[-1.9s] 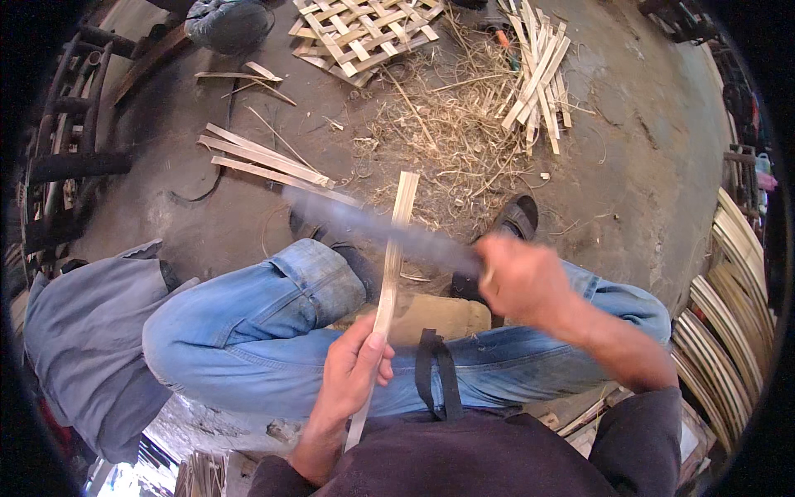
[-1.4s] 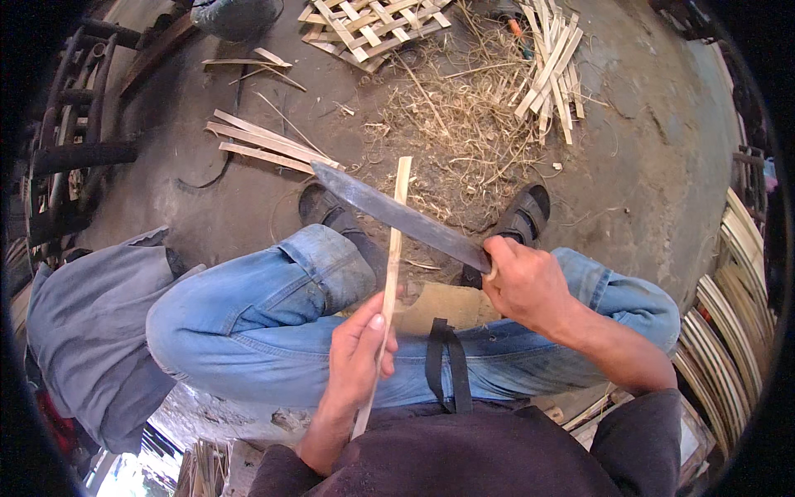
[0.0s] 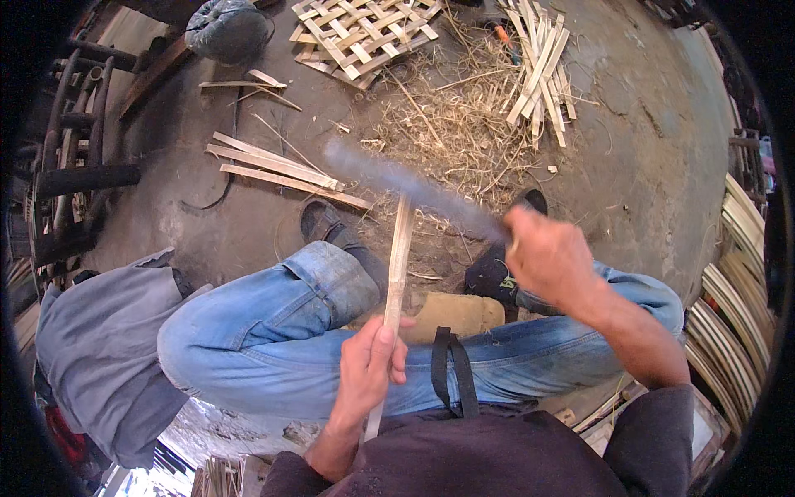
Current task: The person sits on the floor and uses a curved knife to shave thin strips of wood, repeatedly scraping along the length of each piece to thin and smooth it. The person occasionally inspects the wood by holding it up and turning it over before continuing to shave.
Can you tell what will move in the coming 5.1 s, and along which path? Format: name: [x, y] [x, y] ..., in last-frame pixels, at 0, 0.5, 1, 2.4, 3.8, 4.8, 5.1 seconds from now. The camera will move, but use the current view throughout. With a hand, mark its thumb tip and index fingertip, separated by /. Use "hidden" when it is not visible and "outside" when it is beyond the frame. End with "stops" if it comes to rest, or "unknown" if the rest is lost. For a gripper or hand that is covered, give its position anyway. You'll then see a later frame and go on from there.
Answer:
curved knife with wooden handle: [445, 204] [405, 285] [432, 223] [402, 290] [469, 156] [427, 198] [412, 228]
thin pale wood strip: [393, 311] [392, 312] [387, 313] [381, 310] [360, 195] [392, 198] [396, 200]
left hand: [385, 323]/[407, 324] [382, 321]/[407, 328] [381, 328]/[402, 311] [382, 323]/[390, 301] [351, 175]/[374, 163] [274, 244]/[304, 185] [268, 251]/[306, 216]
right hand: [511, 248]/[516, 238] [482, 277]/[487, 267] [495, 250]/[498, 235] [492, 273]/[489, 265] [434, 214]/[442, 199] [409, 229]/[421, 218] [410, 265]/[422, 244]

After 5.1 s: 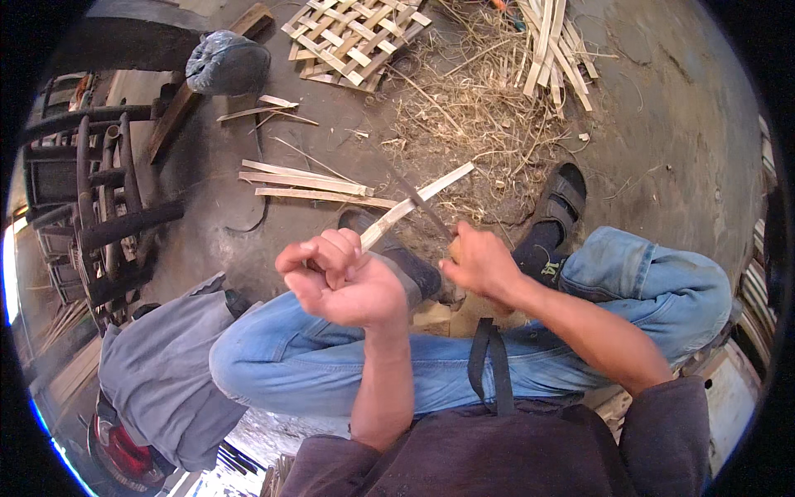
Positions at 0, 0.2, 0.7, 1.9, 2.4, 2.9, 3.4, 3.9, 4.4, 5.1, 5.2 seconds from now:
curved knife with wooden handle: [440, 226] [384, 247] [381, 250] [412, 245] [428, 219] [378, 254] [378, 252] [395, 254] [431, 224] [383, 257] [380, 268]
thin pale wood strip: [391, 217] [396, 219] [406, 212] [416, 208] [406, 204] [398, 213] [392, 217] [401, 225] [406, 220] [390, 232] [387, 232]
left hand: [277, 287]/[307, 250] [280, 305]/[318, 278] [285, 305]/[317, 286] [354, 342]/[349, 300] [320, 310]/[339, 283] [303, 321]/[333, 302] [285, 304]/[320, 294] [302, 322]/[333, 309] [300, 320]/[331, 308] [277, 290]/[271, 283] [278, 290]/[273, 283]
right hand: [441, 264]/[453, 240] [434, 297]/[441, 270] [434, 305]/[435, 273] [464, 295]/[464, 265] [459, 271]/[460, 246] [444, 285]/[444, 260] [434, 290]/[432, 264] [436, 293]/[434, 267] [449, 275]/[450, 254] [423, 311]/[426, 288] [424, 310]/[426, 285]

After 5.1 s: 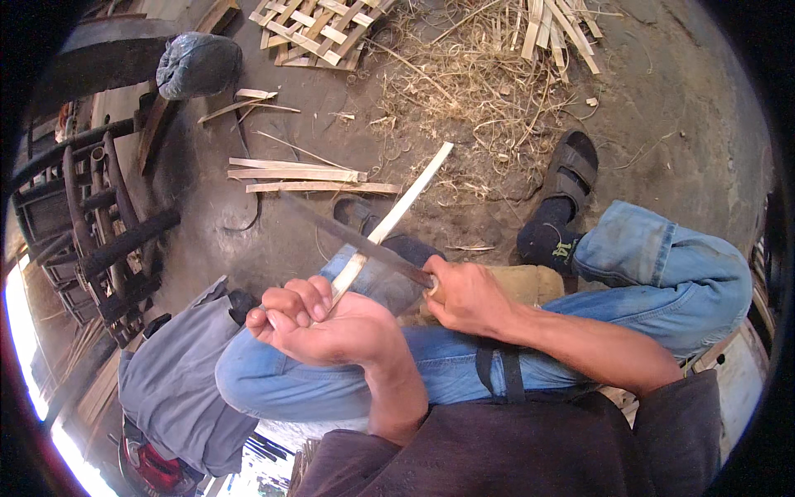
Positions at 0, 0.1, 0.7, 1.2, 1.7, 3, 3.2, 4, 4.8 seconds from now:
curved knife with wooden handle: [379, 253] [377, 265] [416, 213] [395, 235] [503, 219] [367, 253] [343, 273] [341, 283] [404, 224]
thin pale wood strip: [378, 236] [374, 237] [380, 235] [363, 251] [332, 300] [352, 234] [349, 234] [342, 235] [355, 235]
left hand: [264, 315]/[256, 306] [264, 315]/[259, 307] [264, 311]/[259, 306] [255, 325]/[246, 324] [215, 423]/[207, 420] [250, 338]/[246, 316] [246, 339]/[251, 320] [240, 339]/[251, 323] [254, 341]/[272, 320]
right hand: [426, 308]/[428, 282] [427, 307]/[428, 279] [452, 258]/[457, 238] [449, 256]/[453, 240] [477, 211]/[481, 189] [413, 301]/[409, 267] [411, 305]/[403, 270] [406, 307]/[410, 278] [433, 272]/[439, 251]

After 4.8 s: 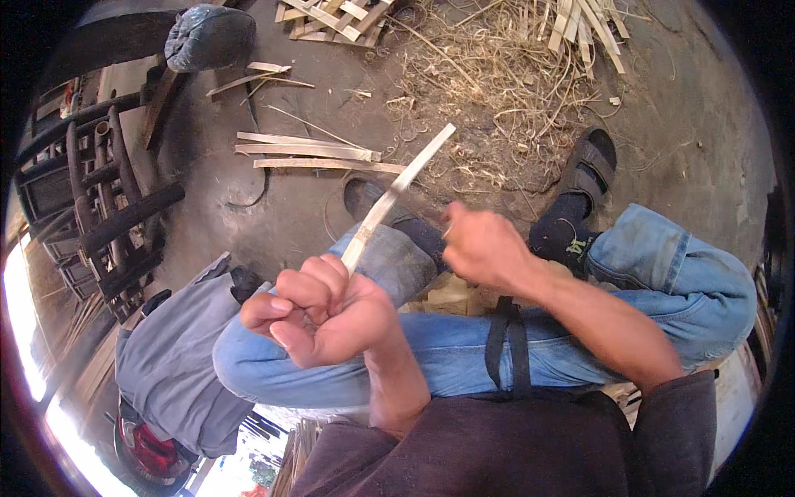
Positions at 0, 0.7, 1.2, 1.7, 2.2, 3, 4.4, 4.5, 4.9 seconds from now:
curved knife with wooden handle: [420, 207] [509, 200] [425, 219] [495, 165] [471, 113] [479, 301] [472, 311] [475, 293] [488, 272]
thin pale wood strip: [375, 217] [358, 234] [378, 227] [455, 236] [458, 199] [485, 189] [471, 184] [475, 193] [484, 211]
left hand: [260, 329]/[280, 305] [215, 370]/[227, 357] [246, 312]/[259, 298] [364, 399]/[376, 377] [457, 308]/[478, 289] [469, 317]/[484, 328] [461, 332]/[473, 344] [459, 330]/[472, 341] [469, 339]/[493, 320]
right hand: [447, 260]/[454, 239] [487, 194]/[493, 177] [440, 275]/[444, 250] [457, 177]/[460, 181] [446, 171]/[462, 145] [549, 298]/[548, 282] [553, 308]/[551, 296] [553, 295]/[552, 285] [573, 267]/[569, 260]

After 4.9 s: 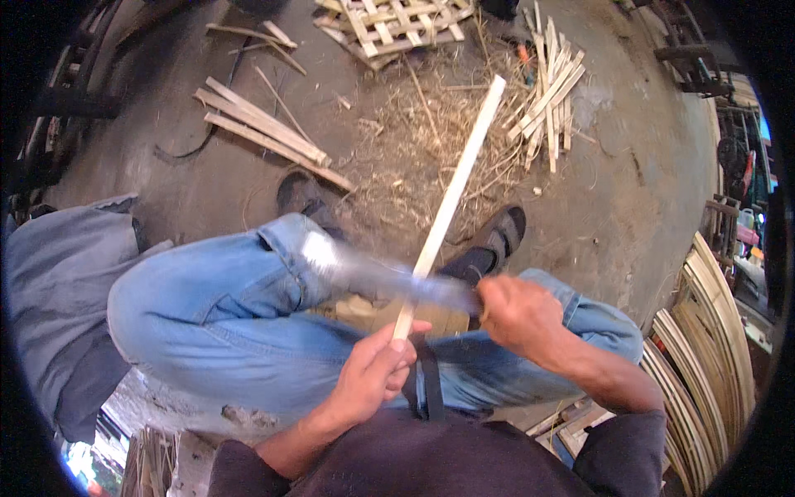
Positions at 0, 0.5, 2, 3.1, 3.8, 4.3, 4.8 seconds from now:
curved knife with wooden handle: [416, 287] [409, 306] [393, 320] [505, 152] [425, 255] [494, 153] [561, 116]
thin pale wood strip: [440, 229] [431, 227] [406, 231] [417, 240] [423, 229] [439, 241] [451, 251]
left hand: [403, 339]/[420, 328] [398, 345]/[414, 328] [375, 346]/[401, 346] [392, 346]/[406, 327] [383, 347]/[400, 342] [372, 358]/[397, 367] [367, 372]/[387, 378]
right hand: [494, 293]/[493, 286] [483, 302]/[486, 295] [471, 315]/[468, 305] [518, 218]/[522, 212] [490, 292]/[494, 286] [535, 213]/[540, 202] [568, 174]/[572, 167]

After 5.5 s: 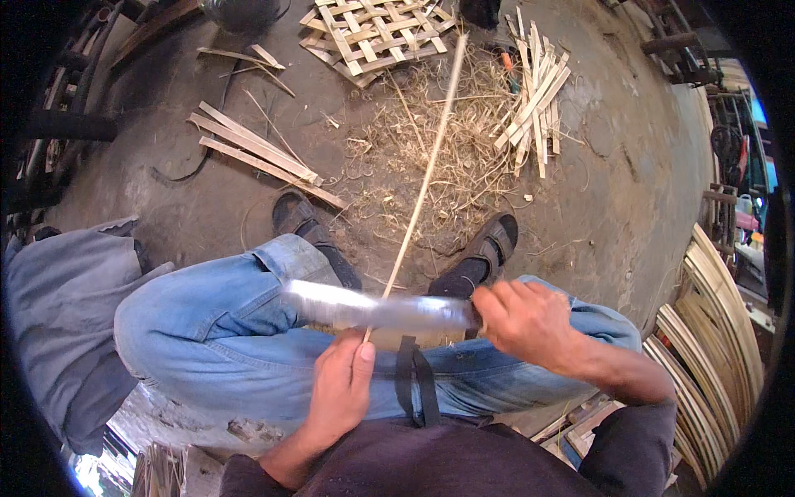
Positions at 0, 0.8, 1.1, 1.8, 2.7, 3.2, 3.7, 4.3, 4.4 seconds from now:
curved knife with wooden handle: [410, 313] [569, 127] [514, 143] [417, 254] [439, 225] [498, 188] [409, 265] [478, 213] [465, 216]
thin pale wood strip: [419, 205] [449, 215] [411, 212] [401, 234] [412, 247] [446, 261] [409, 245] [415, 258] [434, 271]
left hand: [369, 347]/[372, 324] [377, 344]/[373, 311] [366, 329]/[377, 319] [360, 348]/[376, 361] [375, 353]/[379, 356] [394, 359]/[405, 346] [387, 335]/[411, 336] [395, 339]/[414, 334] [407, 343]/[425, 337]
right hand: [495, 294]/[497, 287] [576, 184]/[580, 169] [536, 216]/[541, 197] [478, 287]/[477, 279] [484, 287]/[486, 271] [460, 238]/[469, 225] [454, 309]/[463, 284] [460, 268]/[468, 254] [441, 264]/[449, 251]

